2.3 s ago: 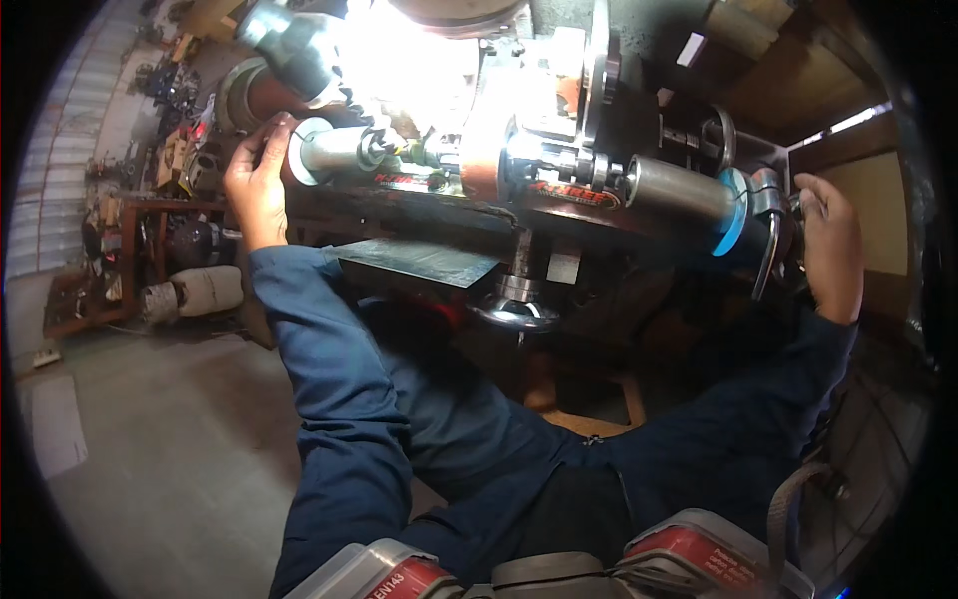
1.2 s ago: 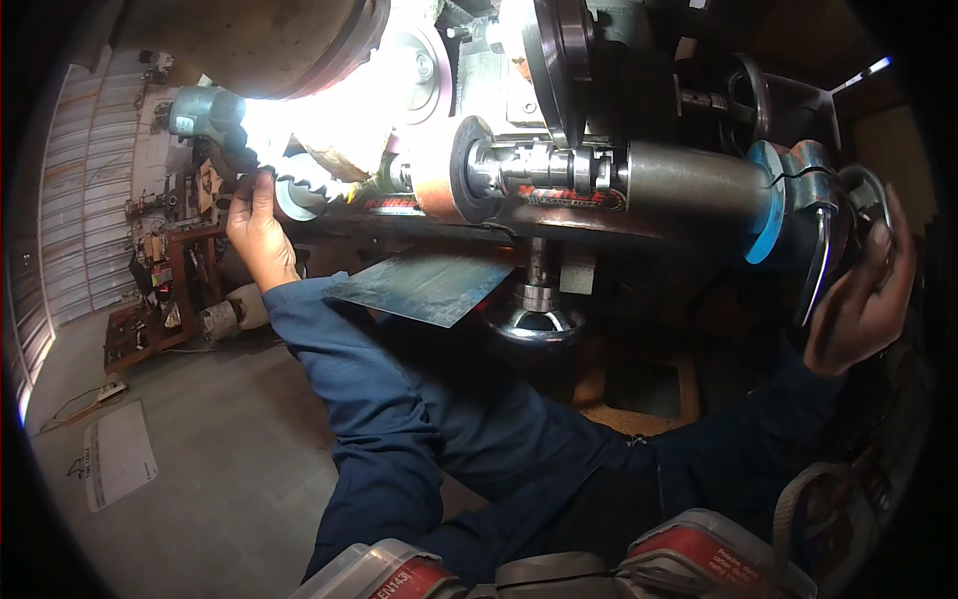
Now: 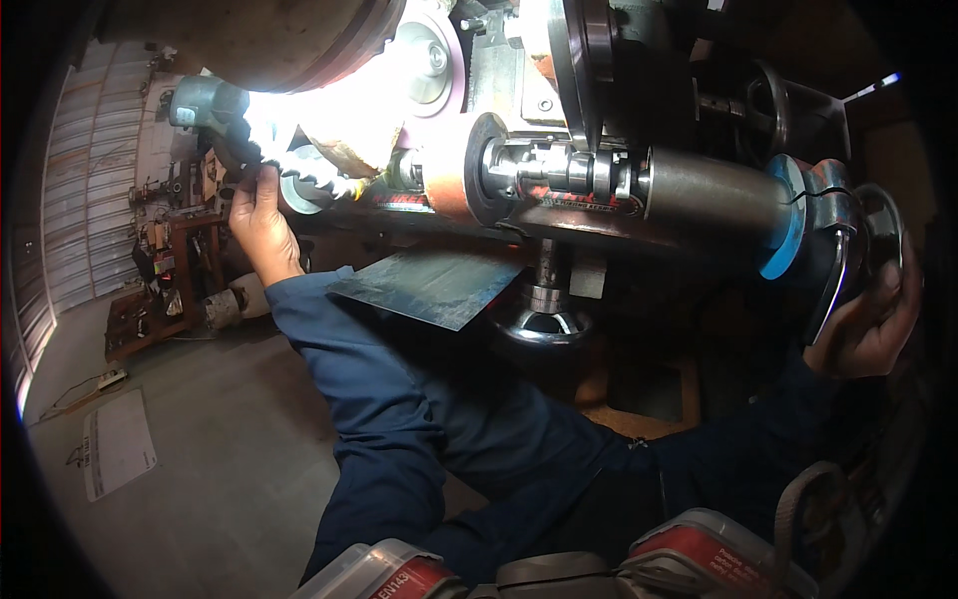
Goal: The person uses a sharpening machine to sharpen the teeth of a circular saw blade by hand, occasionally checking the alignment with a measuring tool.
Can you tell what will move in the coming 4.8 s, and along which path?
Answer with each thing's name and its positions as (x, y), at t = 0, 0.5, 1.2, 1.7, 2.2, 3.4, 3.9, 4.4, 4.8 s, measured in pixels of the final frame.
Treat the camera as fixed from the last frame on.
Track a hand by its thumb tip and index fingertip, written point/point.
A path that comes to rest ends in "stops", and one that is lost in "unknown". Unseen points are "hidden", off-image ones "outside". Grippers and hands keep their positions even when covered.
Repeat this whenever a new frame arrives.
steel camshaft with copper-colored ring: (489, 168) (490, 160) (505, 155) (510, 152) (517, 152) (516, 151) (509, 152) (515, 151) (534, 147)
left hand: (266, 169)/(265, 164) (269, 165)/(267, 160) (273, 165)/(274, 158) (278, 154)/(277, 147) stops
right hand: (897, 273)/(903, 236) (856, 288)/(890, 297) (882, 163)/(872, 162) (902, 218)/(895, 182) (898, 271)/(903, 230) (899, 218)/(894, 184) (903, 261)/(905, 219) (861, 298)/(888, 289) (904, 234)/(902, 199)

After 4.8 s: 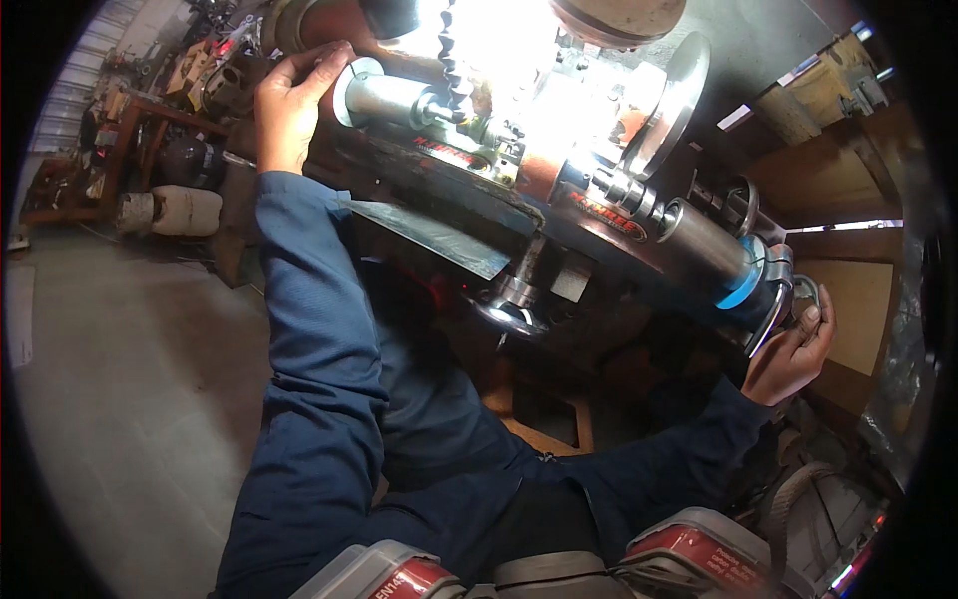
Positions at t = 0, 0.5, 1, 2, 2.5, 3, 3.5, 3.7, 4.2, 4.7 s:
chrome spoked handwheel: (801, 310) (790, 323) (797, 318) (790, 313) (799, 316) (796, 310) (805, 318) (803, 328) (810, 330) (816, 333)
steel camshaft with copper-colored ring: (554, 166) (559, 170) (550, 164) (554, 164) (567, 170) (600, 173) (637, 172) (646, 174) (686, 191) (710, 194)
right hand: (819, 306)/(822, 287) (810, 275)/(803, 270) (829, 323)/(841, 311) (812, 271)/(808, 265) (818, 306)/(823, 286) (819, 275)/(817, 263) (824, 283)/(823, 273) (826, 302)/(831, 289) (827, 289)/(822, 277) (835, 299)/(832, 285)

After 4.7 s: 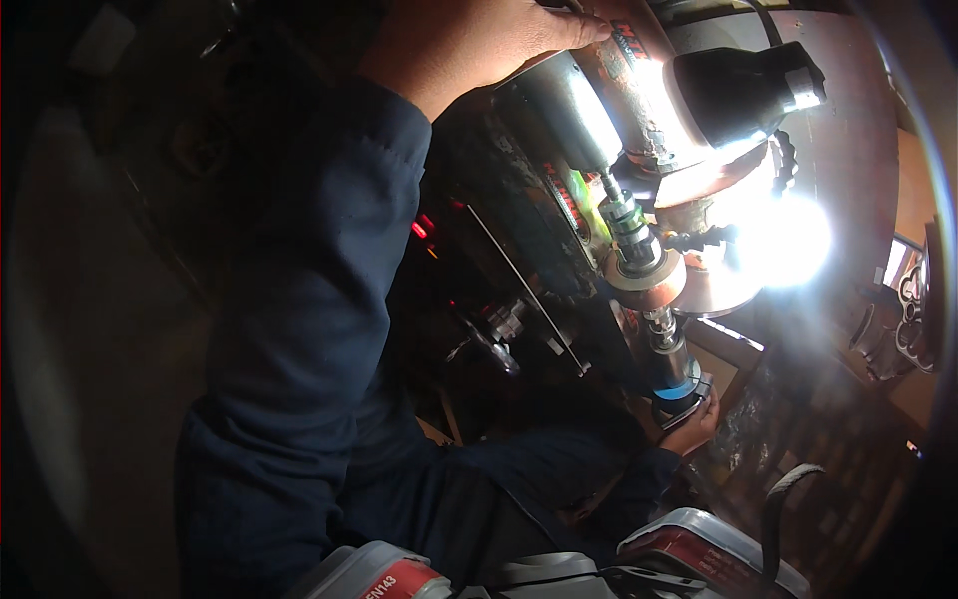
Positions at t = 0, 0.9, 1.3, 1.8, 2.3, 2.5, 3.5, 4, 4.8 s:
left hand: (612, 11)/outside (586, 17)/outside (587, 21)/outside (598, 16)/outside (596, 20)/outside (598, 14)/outside (580, 13)/outside (580, 8)/outside (587, 16)/outside
right hand: (708, 395)/(707, 384) (710, 373)/(699, 370) (705, 373)/(694, 375) (707, 397)/(711, 389) (706, 386)/(706, 375) (709, 395)/(710, 383) (695, 372)/(689, 375) (709, 375)/(701, 371) (692, 372)/(684, 377)

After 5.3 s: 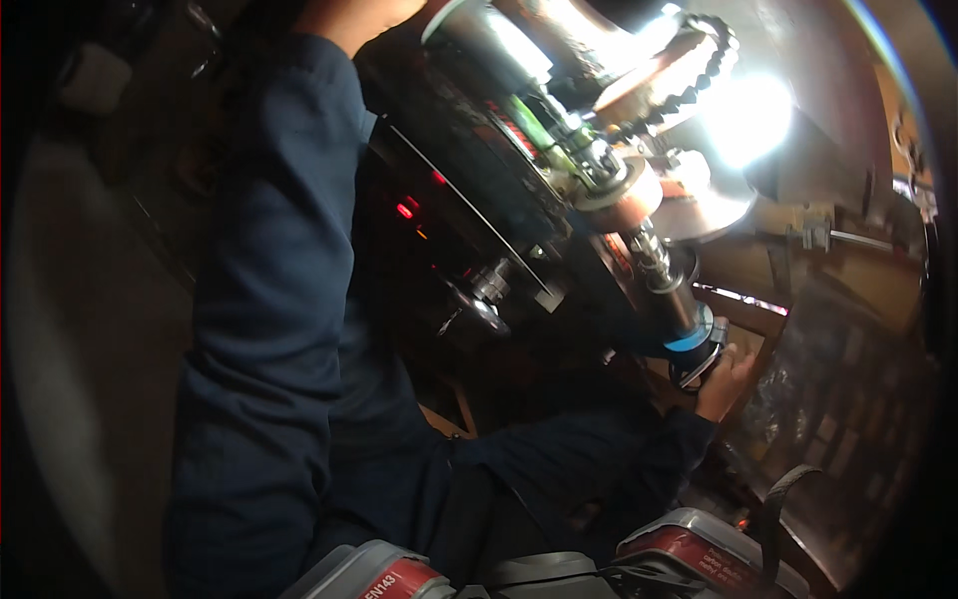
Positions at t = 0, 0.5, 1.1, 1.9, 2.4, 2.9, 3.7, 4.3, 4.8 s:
steel camshaft with copper-colored ring: (620, 195) (590, 195) (561, 183) (555, 175) (542, 159) (551, 163) (549, 159) (548, 161) (571, 182)
right hand: (731, 347)/(744, 342) (712, 375)/(724, 373) (720, 348)/(726, 338) (723, 355)/(727, 344) (718, 335)/(717, 325) (721, 346)/(723, 337) (722, 342)/(722, 332) (696, 322)/(695, 324) (726, 351)/(728, 335)

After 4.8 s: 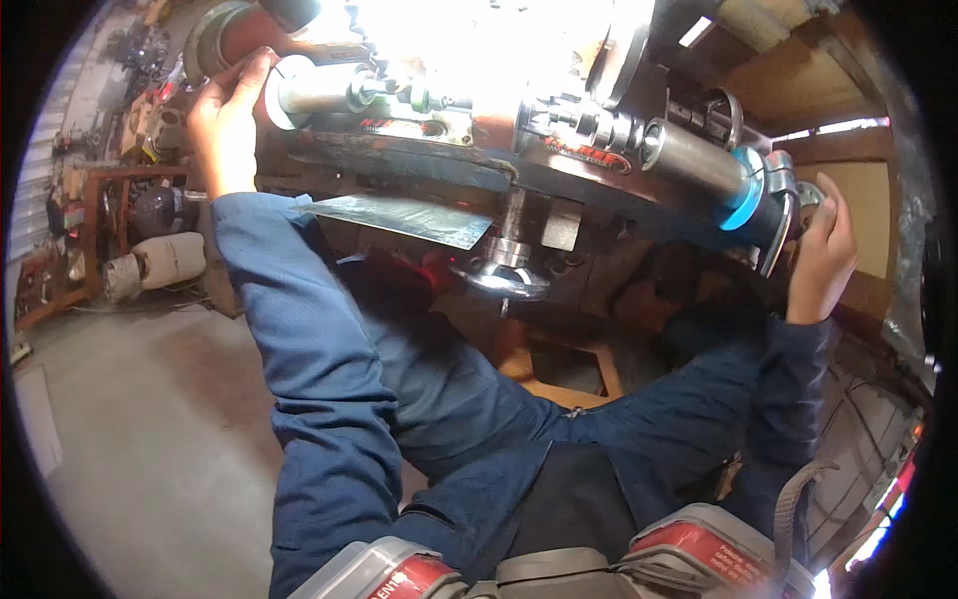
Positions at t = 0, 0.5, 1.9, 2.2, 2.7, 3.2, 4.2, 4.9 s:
chrome spoked handwheel: (802, 222) (807, 230) (807, 232) (811, 231) (821, 236) (815, 240) (806, 234) (802, 237)
steel camshaft with copper-colored ring: (509, 114) (518, 117) (548, 97) (535, 99) (575, 91) (573, 92) (542, 95) (511, 121)
right hand: (828, 201)/(823, 178) (816, 271)/(835, 242) (827, 180)/(829, 166) (837, 232)/(848, 216) (828, 192)/(823, 177) (818, 179)/(808, 175) (821, 191)/(814, 177) (788, 237)/(830, 240)

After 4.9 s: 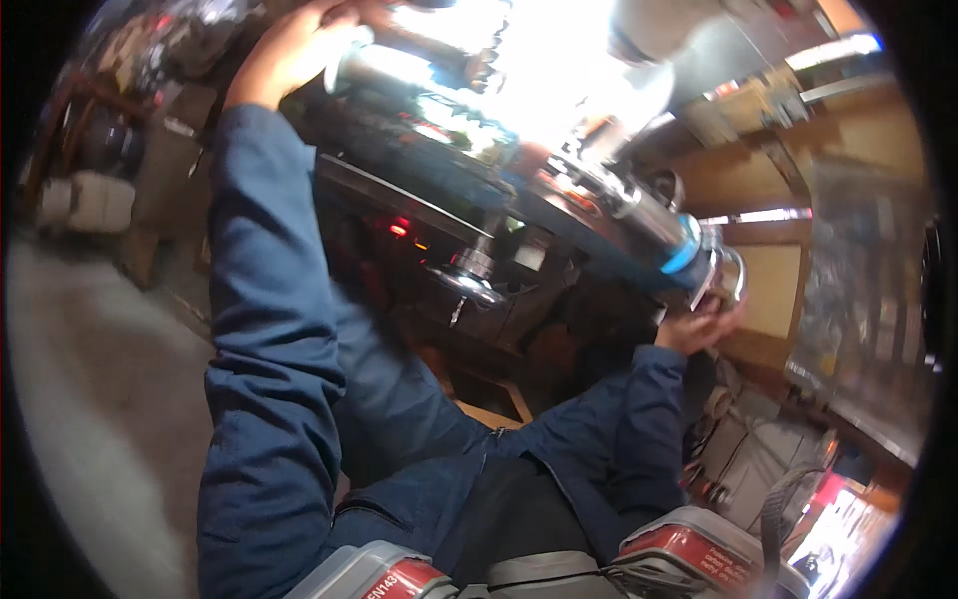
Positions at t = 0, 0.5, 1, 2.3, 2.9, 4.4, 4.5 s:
steel vernier caliper: hidden hidden hidden (838, 444) (782, 385) hidden (873, 279)
left hand: (345, 21)/(339, 8) (267, 38)/(284, 19) unknown
right hand: (710, 282)/(743, 286) (688, 374)/(733, 370) (680, 480)/(684, 479) (818, 475)/(837, 439) (801, 397)/(801, 360) unknown

